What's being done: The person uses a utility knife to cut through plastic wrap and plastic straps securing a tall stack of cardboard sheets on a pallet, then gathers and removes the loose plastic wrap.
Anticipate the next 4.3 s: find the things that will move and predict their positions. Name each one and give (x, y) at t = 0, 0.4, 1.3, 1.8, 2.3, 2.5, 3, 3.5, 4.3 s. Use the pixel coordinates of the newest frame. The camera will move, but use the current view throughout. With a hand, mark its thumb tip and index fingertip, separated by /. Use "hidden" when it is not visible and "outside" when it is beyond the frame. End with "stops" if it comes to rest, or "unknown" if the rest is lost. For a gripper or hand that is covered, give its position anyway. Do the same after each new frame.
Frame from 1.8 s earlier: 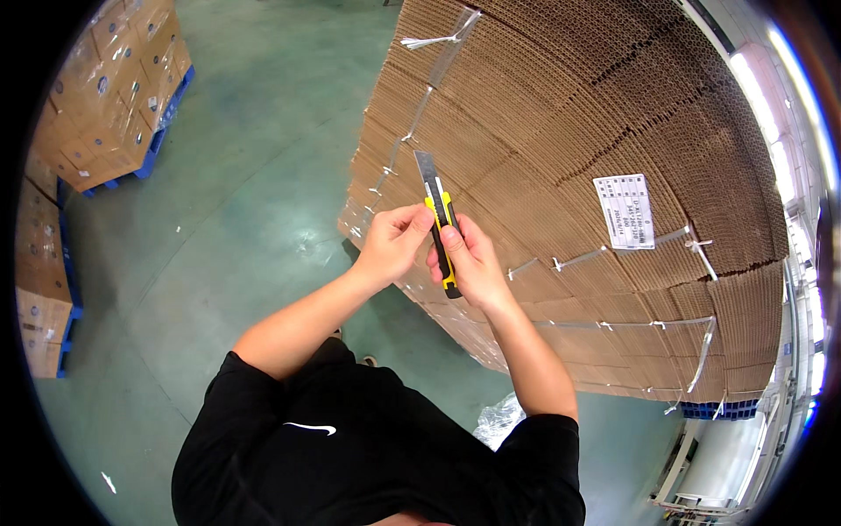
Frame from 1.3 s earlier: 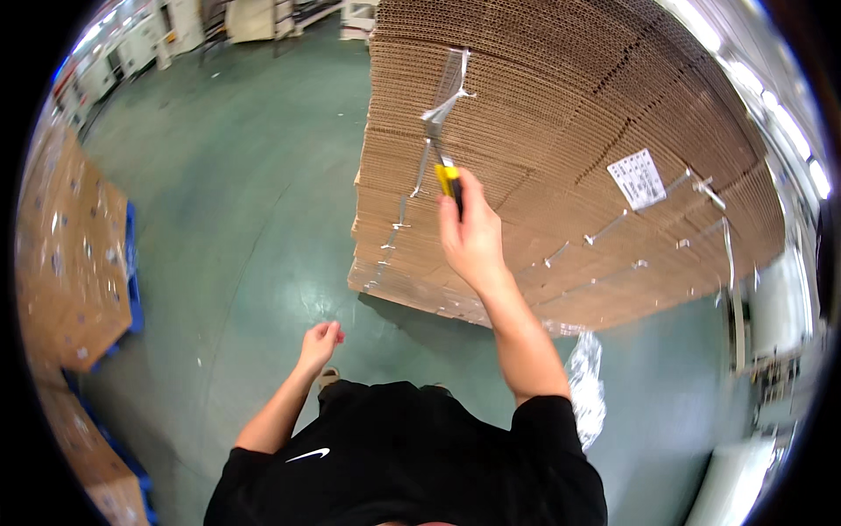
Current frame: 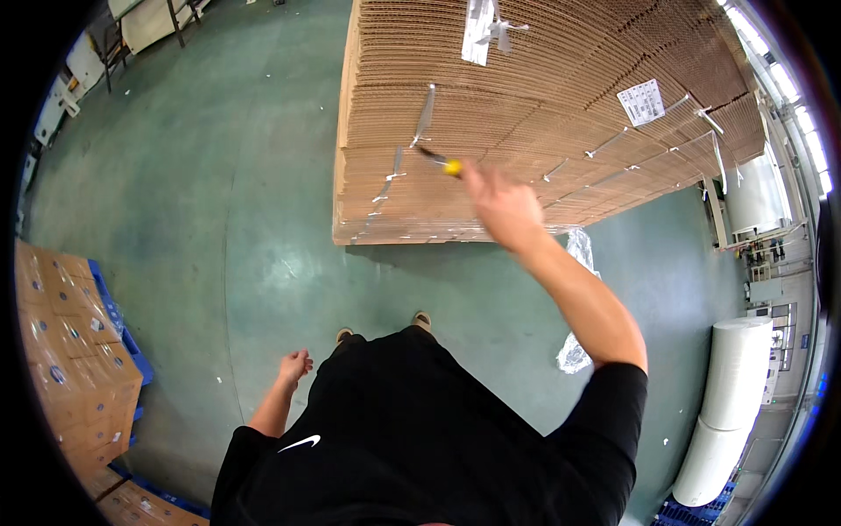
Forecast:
yellow and black utility knife: (455, 168) (554, 203) (653, 145) (626, 178) (452, 192) (491, 223) (481, 234) (444, 249) (437, 272)
left hand: (304, 348)/(308, 355) (290, 373)/(293, 383) (294, 320)/(293, 321) (294, 332)/(295, 325) (289, 340)/(288, 339) (293, 340)/(292, 341) (289, 370)/(285, 375) (260, 369)/(257, 372) (306, 331)/(305, 316)
right hand: (493, 179)/(484, 157) (562, 214)/(564, 201) (660, 137)/(655, 138) (635, 167)/(630, 167) (467, 182)/(463, 186) (490, 213)/(487, 214) (483, 223)/(480, 226) (445, 241)/(442, 243) (437, 268)/(434, 268)

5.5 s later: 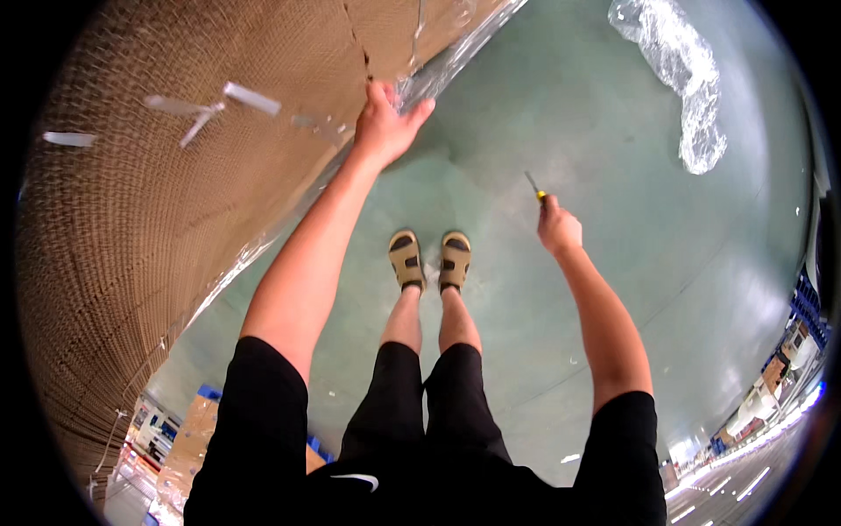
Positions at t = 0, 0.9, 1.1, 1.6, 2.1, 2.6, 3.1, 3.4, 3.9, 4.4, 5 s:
yellow and black utility knife: (541, 197) (531, 222) (496, 235) (390, 237) (337, 223) (263, 281) (237, 307) (238, 287) (213, 303) (204, 337) (198, 298)
narrow strip of clear plastic wrap: (322, 178) (295, 308) (244, 377) (207, 419) (196, 382) stops
left hand: (420, 106)/(384, 92) (388, 346)/(378, 341) (359, 441)/(352, 437) (301, 452)/(293, 448) (306, 462)/(309, 459) (318, 448)/(320, 443) (310, 456)/(315, 454) (291, 454)/(295, 451) (242, 437)/(246, 435) (253, 451)/(257, 451) (283, 459)/(288, 458)
right hand: (538, 202)/(543, 196) (531, 229)/(535, 224) (498, 246)/(501, 237) (385, 234)/(383, 227) (324, 217)/(324, 211) (255, 279)/(254, 271) (232, 304)/(232, 295) (230, 285)/(230, 279) (210, 308)/(213, 302) (202, 330)/(207, 325) (221, 309)/(203, 297)

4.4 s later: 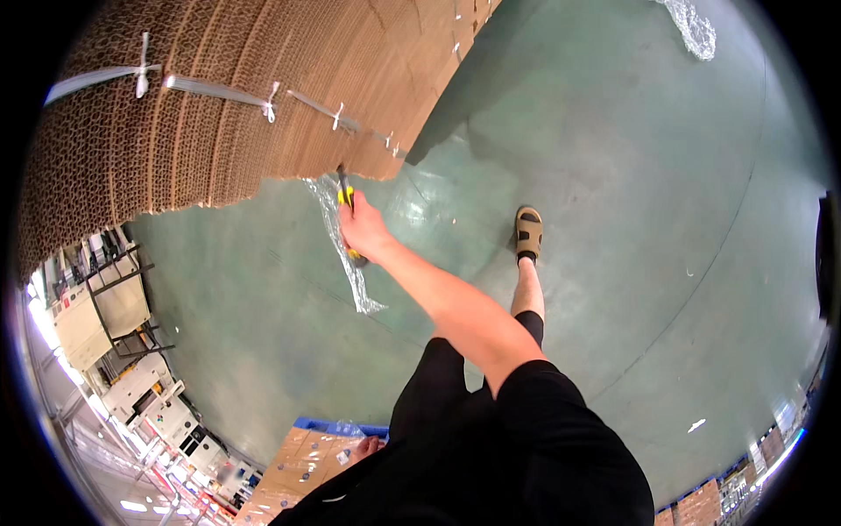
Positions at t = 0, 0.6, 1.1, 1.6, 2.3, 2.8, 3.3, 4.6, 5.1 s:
yellow and black utility knife: (348, 210) (401, 70) (464, 44) (374, 248) (315, 57) hidden (461, 226) hidden hidden
left hand: (369, 434)/(373, 436) (412, 435)/(418, 436) (447, 448)/(454, 446) (413, 443)/(418, 441) (377, 418)/(385, 413) (417, 408)/(423, 402) (421, 375)/(428, 373) (571, 71)/(571, 71) (622, 49)/(613, 46)
right hand: (350, 196)/(354, 197) (424, 79)/(409, 66) (472, 50)/(469, 35) (354, 238)/(359, 247) (273, 80)/(280, 89) unknown

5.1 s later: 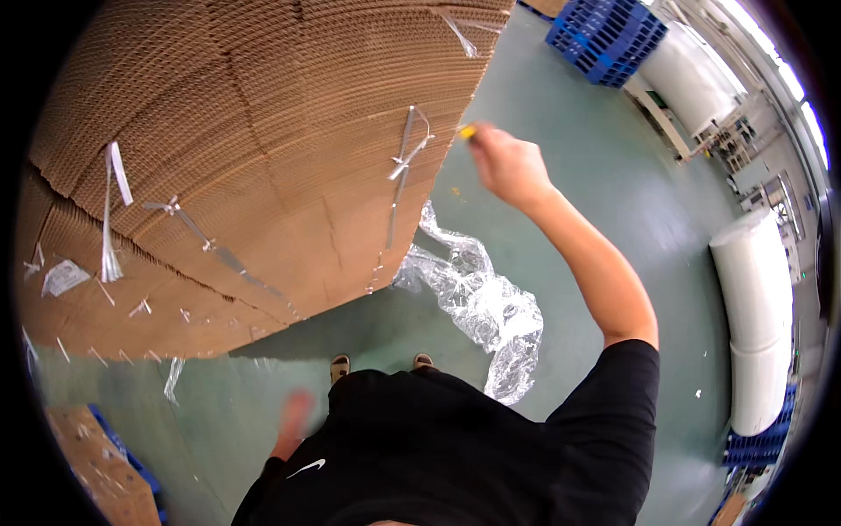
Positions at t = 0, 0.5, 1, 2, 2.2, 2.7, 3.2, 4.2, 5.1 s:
yellow and black utility knife: (469, 133) (490, 138) (334, 238) (364, 261) (347, 303) (346, 295) (338, 323) (277, 326) (254, 314)
left hand: (309, 401)/(307, 396) (337, 437)/(337, 435) (312, 456)/(312, 451) (272, 469)/(272, 473) (272, 480)/(272, 485) (243, 473)/(242, 476) (247, 492)/(244, 492) (202, 495)/(205, 498) (205, 473)/(205, 474)
right hand: (473, 150)/(473, 136) (496, 150)/(493, 142) (361, 218)/(358, 222) (360, 259)/(358, 263) (346, 295)/(343, 300) (348, 287)/(345, 293) (337, 317)/(334, 322) (277, 319)/(275, 324) (253, 306)/(252, 311)

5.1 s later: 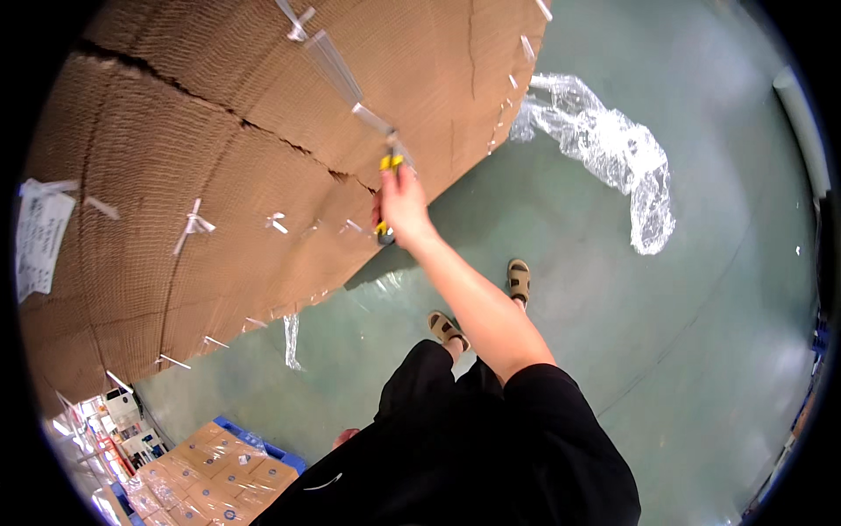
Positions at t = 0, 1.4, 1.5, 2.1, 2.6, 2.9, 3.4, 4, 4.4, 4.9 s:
yellow and black utility knife: (389, 181) (534, 187) (574, 274) (665, 261) (676, 304) (682, 267) (735, 174) (670, 22) outside outside
left hand: (357, 432)/(357, 433) (355, 372)/(361, 372) (369, 371)/(375, 372) (370, 146)/(376, 144) (451, 282)/(458, 296) (514, 173)/(512, 187) (585, 146)/(585, 164) outside/(549, 10) outside outside
right hand: (384, 170)/(384, 180) (534, 173)/(533, 181) (572, 256)/(569, 264) (665, 249)/(663, 254) (674, 294)/(673, 300) (682, 258)/(680, 264) (732, 165)/(732, 170) (669, 22)/(673, 28) outside outside

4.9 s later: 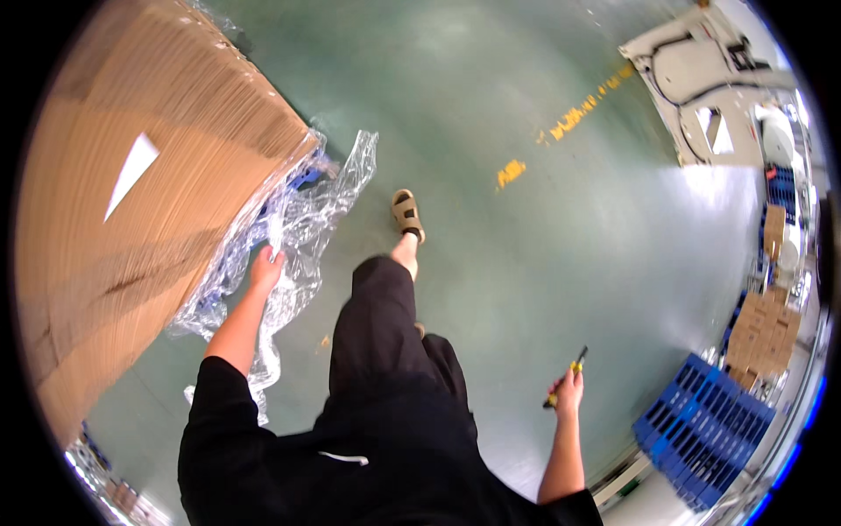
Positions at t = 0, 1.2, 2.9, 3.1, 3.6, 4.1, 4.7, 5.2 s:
yellow and black utility knife: (568, 376) (442, 79) hidden hidden hidden hidden hidden hidden
large crumpled clear plastic wrap: (289, 250) (309, 201) (294, 177) (284, 173) hidden hidden hidden hidden
left hand: (281, 252)/(269, 247) (336, 134)/(338, 146) (470, 172)/(479, 182) (456, 168)/(468, 180) (291, 143)/(268, 174) unknown
right hand: (570, 369)/(567, 373) (440, 80)/(445, 82) unknown

